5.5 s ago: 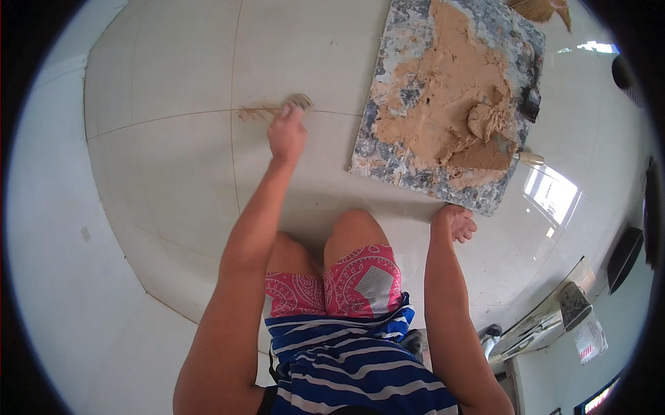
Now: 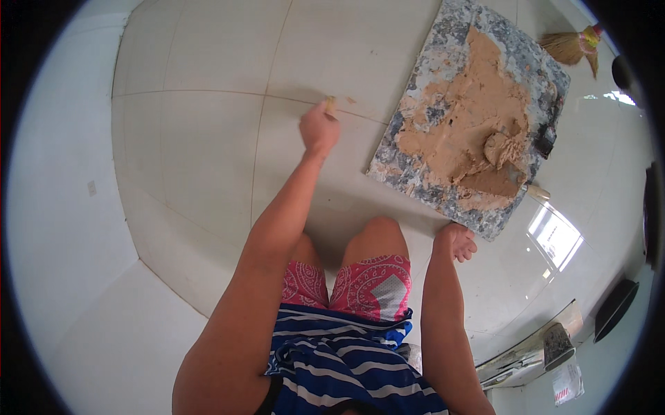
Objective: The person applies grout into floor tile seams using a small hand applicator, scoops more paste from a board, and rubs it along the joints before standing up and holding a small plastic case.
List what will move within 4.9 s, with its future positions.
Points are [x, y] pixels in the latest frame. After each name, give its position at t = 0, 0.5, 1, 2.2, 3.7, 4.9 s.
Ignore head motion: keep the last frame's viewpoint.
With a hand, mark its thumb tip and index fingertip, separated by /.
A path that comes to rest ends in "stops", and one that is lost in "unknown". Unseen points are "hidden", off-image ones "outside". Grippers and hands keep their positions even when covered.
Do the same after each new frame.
small yellow grout applicator: [330, 107] [354, 86] [293, 114] [286, 218] [240, 289] [242, 257]
left hand: [321, 114]/[321, 109] [339, 94]/[343, 78] [289, 120]/[293, 112] [278, 226]/[285, 206] [240, 297]/[239, 284] [239, 263]/[238, 253]

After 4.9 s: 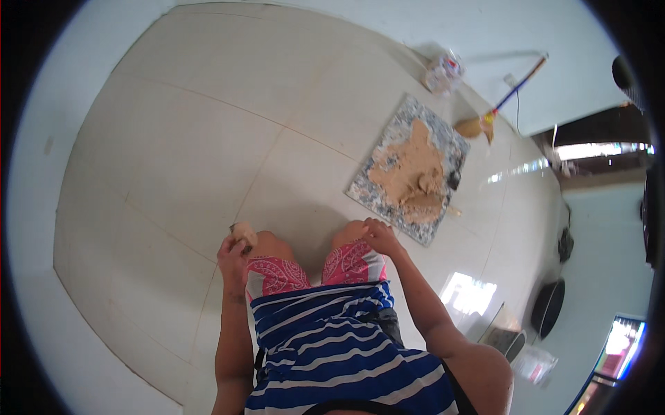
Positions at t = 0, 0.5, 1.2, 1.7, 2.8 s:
small yellow grout applicator: [243, 234] [382, 163] [399, 161] [403, 155] [366, 84]
left hand: [239, 240]/[238, 232] [375, 164]/[380, 159] [403, 168]/[403, 165] [400, 160]/[403, 157] [361, 88]/[360, 86]
right hand: [364, 235]/[363, 227] [392, 259]/[392, 254] [388, 260]/[388, 257] [394, 245]/[395, 241] [347, 136]/[344, 129]

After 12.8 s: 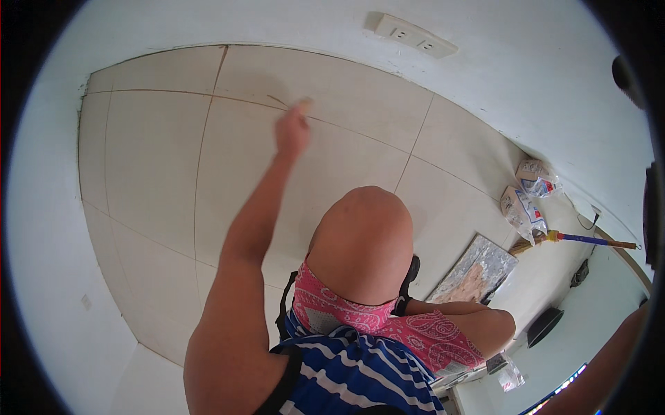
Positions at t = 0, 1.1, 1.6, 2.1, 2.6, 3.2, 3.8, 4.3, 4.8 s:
small yellow grout applicator: [303, 106] [325, 124] [342, 123] [338, 105] [512, 178] [491, 256] [481, 257] [467, 259] [447, 259]
left hand: [301, 117]/[301, 107] [313, 132]/[318, 120] [339, 133]/[340, 125] [334, 106]/[336, 99] [514, 176]/[514, 174] [493, 253]/[493, 254] [484, 255]/[484, 257] [469, 257]/[470, 258] [449, 258]/[451, 257]
right hand: outside [331, 20]/[333, 2] [363, 55]/[368, 41] [372, 69]/[380, 59] [595, 281]/[597, 284] [377, 323]/[378, 325] [350, 318]/[352, 320] stops

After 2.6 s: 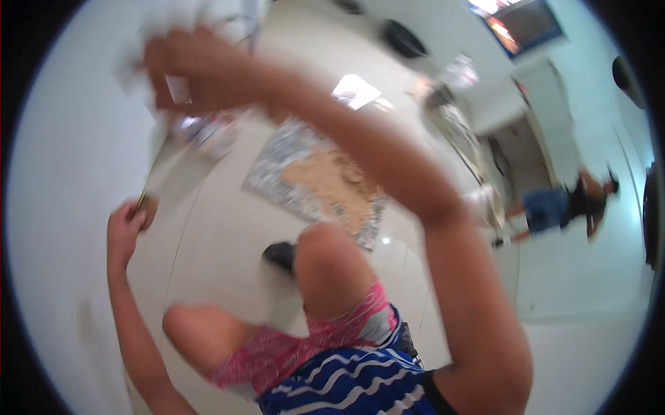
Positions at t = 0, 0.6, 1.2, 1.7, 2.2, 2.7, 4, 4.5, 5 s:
small yellow grout applicator: [146, 211] [259, 177] [267, 183] [275, 194] [276, 218] [303, 236] [299, 244] [297, 243] [294, 242]
left hand: [142, 214]/[145, 206] [253, 178]/[258, 173] [262, 182]/[268, 177] [272, 194]/[275, 190] [273, 217]/[274, 213] [300, 235]/[302, 232] [297, 243]/[298, 239] [294, 244]/[294, 239] [289, 241]/[292, 237]
right hand: [157, 102]/[159, 95] [373, 266]/[379, 261] [368, 291]/[374, 286] [369, 292]/[372, 287] [369, 291]/[374, 286] [370, 291]/[376, 287] [368, 291]/[373, 286] [368, 290]/[373, 286] [369, 264]/[374, 257]

